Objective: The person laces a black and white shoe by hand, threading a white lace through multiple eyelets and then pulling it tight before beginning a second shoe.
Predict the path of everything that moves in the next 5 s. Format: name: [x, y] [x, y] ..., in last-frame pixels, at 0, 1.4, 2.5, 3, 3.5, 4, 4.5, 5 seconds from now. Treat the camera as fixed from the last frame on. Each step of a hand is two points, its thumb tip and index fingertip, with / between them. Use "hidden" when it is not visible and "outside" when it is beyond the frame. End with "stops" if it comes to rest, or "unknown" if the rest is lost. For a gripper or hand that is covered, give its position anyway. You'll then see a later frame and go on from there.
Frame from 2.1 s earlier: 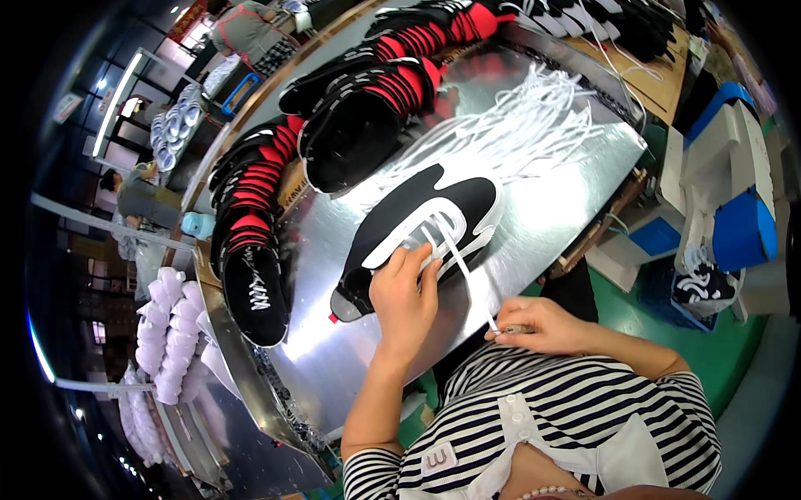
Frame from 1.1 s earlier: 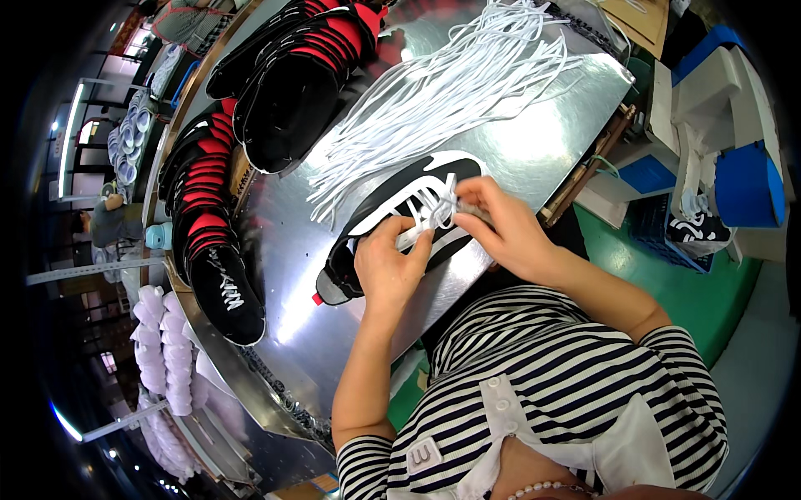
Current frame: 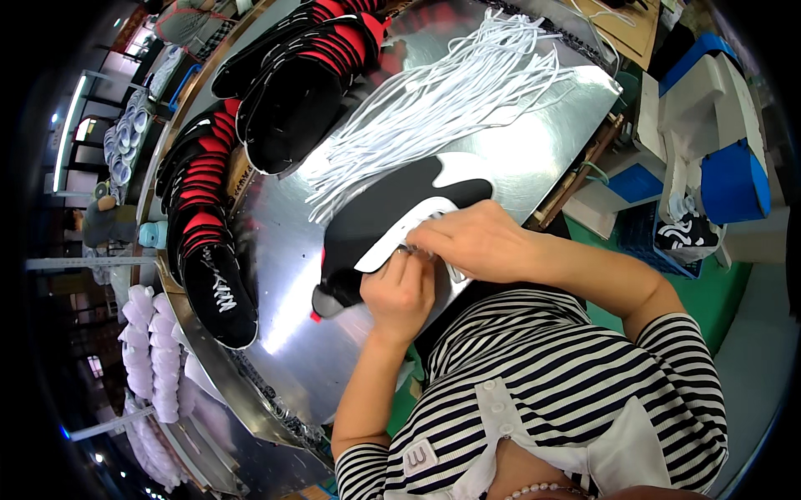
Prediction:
black and white shoe upper: [398, 235] [406, 247] [404, 254] [412, 254] [417, 245] [420, 243] [420, 227] [412, 237]
white shoelace: [448, 256] [426, 238] [440, 256] [443, 252] [444, 233] [425, 225] [431, 218] [427, 227]
small lacing hook tool: [413, 247] [428, 202] hidden [448, 226] [461, 197] [433, 240] [455, 273] [458, 246]
left hand: [424, 256]/[423, 252] [404, 233]/[378, 219] [419, 251]/[395, 234] [416, 253]/[395, 229] [422, 238]/[404, 219] [425, 238]/[409, 218] [402, 210]/[395, 194] [417, 270]/[404, 258]
right hand: [446, 244]/[421, 230] [414, 216]/[409, 206] [434, 237]/[428, 218] [443, 240]/[441, 226] [448, 203]/[449, 188] [440, 234]/[431, 231] [446, 282]/[436, 276] [438, 259]/[442, 251]

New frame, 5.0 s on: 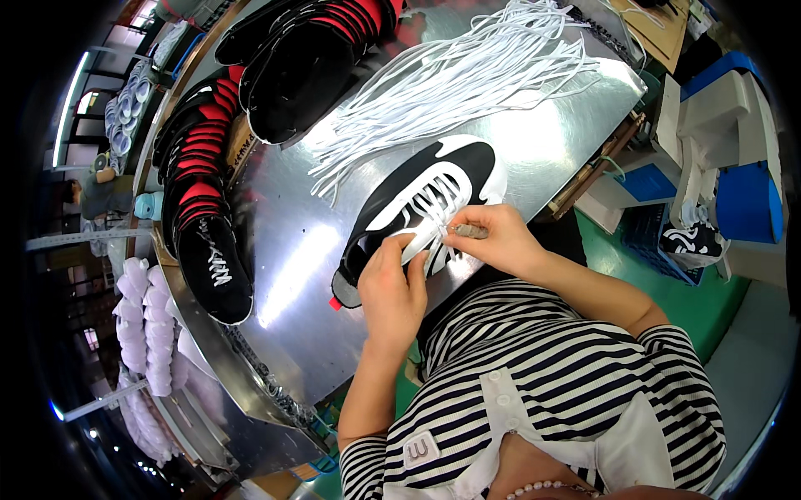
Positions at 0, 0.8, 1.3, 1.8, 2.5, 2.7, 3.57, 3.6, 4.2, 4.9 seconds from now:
black and white shoe upper: [419, 219] [422, 213] [428, 225] [427, 236] [410, 244] [375, 268] [206, 261] stops
black and white shoe upper: [293, 87] [293, 87] [293, 87] [293, 87] [293, 87] [293, 87] [293, 87] [293, 87] [261, 102] [325, 280]
white shoelace: [436, 209] [436, 201] [448, 213] [443, 224] [427, 235] [396, 259] [205, 263] stops
white shoelace: hidden hidden hidden hidden hidden hidden hidden hidden [447, 187] [418, 191]
small lacing hook tool: [467, 231] [464, 231] [470, 224] [468, 182] [454, 240] [441, 256] [394, 142] [397, 143] [412, 165] [434, 199]
left hand: [422, 253]/[409, 240] [433, 234]/[414, 223] [440, 248]/[426, 229] [434, 278]/[411, 279] [384, 312]/[355, 302] [376, 318]/[362, 291] [235, 220]/[213, 206] [240, 217]/[216, 204] [225, 163]/[220, 161] [356, 259]/[333, 230]
right hand: [445, 244]/[450, 235] [459, 233]/[467, 227] [479, 227]/[486, 224] [448, 198]/[444, 174] [457, 247]/[452, 235] [434, 270]/[428, 260] [389, 154]/[387, 145] [391, 153]/[388, 144] [442, 172]/[440, 179] [413, 212]/[412, 211]

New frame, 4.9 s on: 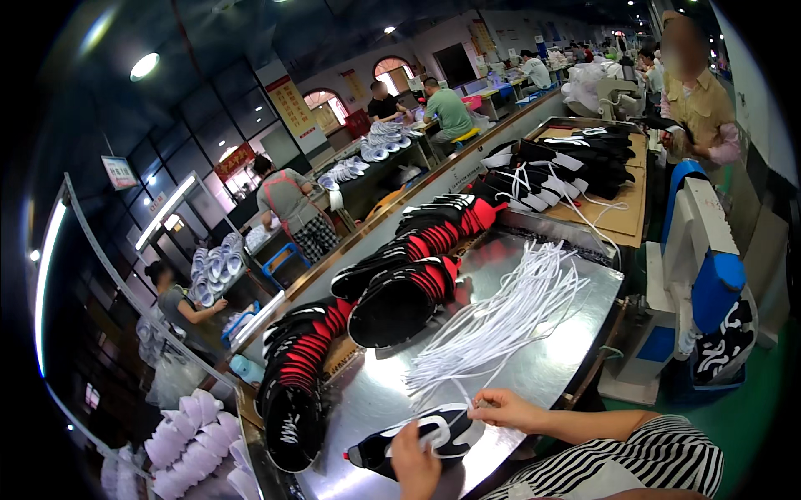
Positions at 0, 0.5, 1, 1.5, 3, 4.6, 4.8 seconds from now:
black and white shoe upper: [413, 444] [430, 467] [430, 435] [429, 428] [439, 441] [434, 450] [430, 456]
white shoelace: [473, 400] [446, 444] [466, 421] [482, 440] [479, 458] hidden hidden
small lacing hook tool: [483, 404] [479, 403] [475, 402] [477, 412] [460, 416] hidden hidden
left hand: [428, 446]/[416, 423] [408, 453]/[405, 451] [430, 416]/[449, 417] [437, 421]/[453, 417] [464, 434]/[460, 420] [483, 448]/[494, 428] [483, 454]/[492, 450]
right hand: [470, 412]/[470, 413] [438, 426]/[439, 425] [462, 410]/[459, 405] [465, 420]/[466, 421] [465, 421]/[465, 405] [503, 435]/[500, 434] [507, 449]/[501, 445]

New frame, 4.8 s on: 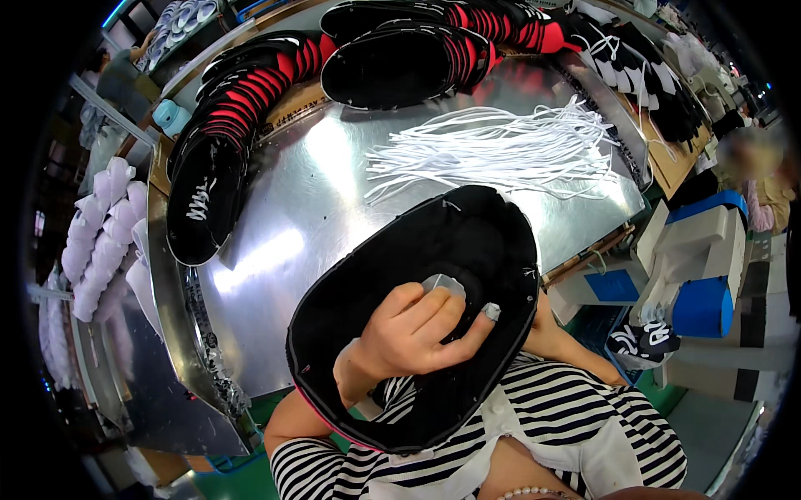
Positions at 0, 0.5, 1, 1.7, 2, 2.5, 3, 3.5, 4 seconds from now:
black and white shoe upper: [416, 315] [396, 305] [407, 314] [414, 324] [444, 284] [629, 71] [671, 43] [613, 6] hidden
white shoelace: hidden hidden hidden hidden hidden [627, 146] [638, 91] hidden hidden
small lacing hook tool: hidden hidden hidden hidden [544, 280] [582, 189] [601, 120] [610, 73] hidden
left hand: [462, 317]/[483, 321] [438, 315]/[463, 306] [437, 325]/[437, 323] [436, 315]/[437, 319] [461, 323]/[469, 287] [442, 303]/[453, 288] [414, 253]/[419, 250] [403, 208]/[401, 200] [303, 94]/[298, 93]
right hand: [487, 319]/[484, 310] [499, 305]/[510, 280] [508, 331]/[508, 322] [504, 330]/[509, 327] [519, 285]/[523, 270] [652, 112]/[657, 115] [664, 55]/[668, 55] [606, 88]/[608, 91] [426, 258]/[417, 251]

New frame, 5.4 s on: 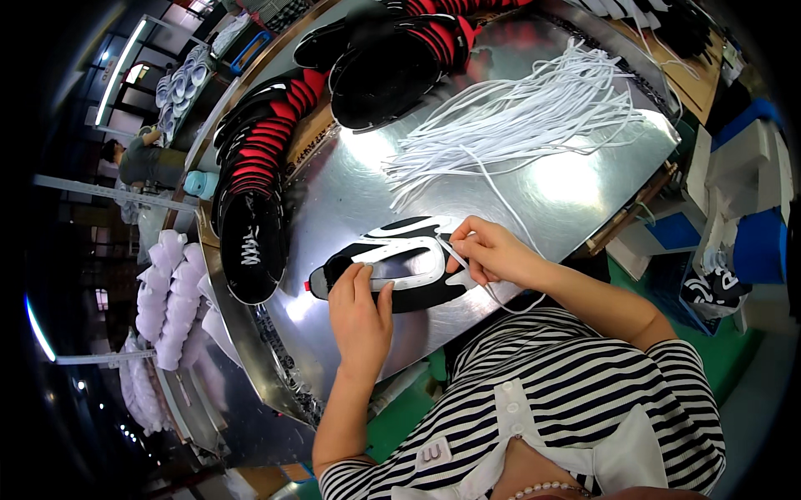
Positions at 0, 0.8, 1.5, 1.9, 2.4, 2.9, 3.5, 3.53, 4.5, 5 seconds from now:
black and white shoe upper: [394, 264] [419, 256] [415, 266] [425, 284] [436, 284] [427, 270] [417, 257] [418, 258] [414, 242] [400, 221]
white shoelace: [513, 269] [494, 270] [498, 286] [505, 299] [503, 292] [502, 303] [494, 308] [496, 307] [473, 272] [455, 252]
small lacing hook tool: hidden hidden hidden hidden hidden [496, 204] [489, 196] [490, 195] [481, 240] hidden
left hand: [384, 286]/[372, 271] [417, 235]/[448, 238] [450, 258]/[460, 245] [467, 272]/[459, 241] [464, 274]/[458, 253] [453, 273]/[453, 258] [439, 265]/[446, 256] [440, 267]/[446, 258] [438, 266]/[432, 250] [399, 251]/[390, 235]
right hand: [456, 245]/[456, 248] [456, 237]/[458, 240] [473, 248]/[480, 251] [465, 249]/[468, 236] [479, 243]/[479, 231] [470, 233]/[480, 190] [465, 224]/[480, 195] [465, 225]/[479, 195] [460, 249]/[468, 247] [510, 304]/[522, 297]

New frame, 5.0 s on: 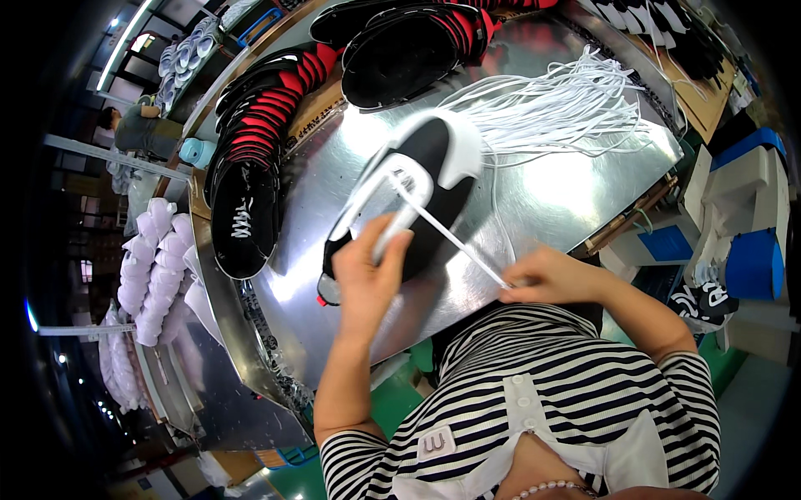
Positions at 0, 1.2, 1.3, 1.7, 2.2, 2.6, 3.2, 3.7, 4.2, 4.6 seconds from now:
black and white shoe upper: [403, 204] [436, 238] [438, 237] [439, 236] [443, 226] [441, 233] [449, 235] [426, 208] [425, 221] [422, 224]
white shoelace: [457, 240] [475, 189] [478, 189] [473, 189] [477, 189] [473, 202] [500, 247] [499, 238] [472, 268] [478, 257]
small lacing hook tool: hidden [490, 172] [495, 173] [492, 168] [492, 228] [485, 235] [515, 197] [542, 163] hidden hidden
left hand: [404, 232]/[395, 215] [469, 222]/[456, 223] [468, 218]/[457, 222] [473, 219]/[457, 229] [467, 213]/[452, 225] [468, 236]/[462, 232] [464, 273]/[476, 257] [452, 239]/[459, 219] [466, 228]/[470, 233] [423, 216]/[425, 216]
right hand: [509, 296]/[521, 291] [468, 177]/[469, 174] [470, 177]/[474, 177] [467, 171]/[472, 169] [495, 232]/[495, 229] [494, 240]/[496, 232] [520, 183]/[510, 166] [519, 188]/[531, 170] [505, 199]/[523, 186] [492, 190]/[512, 188]

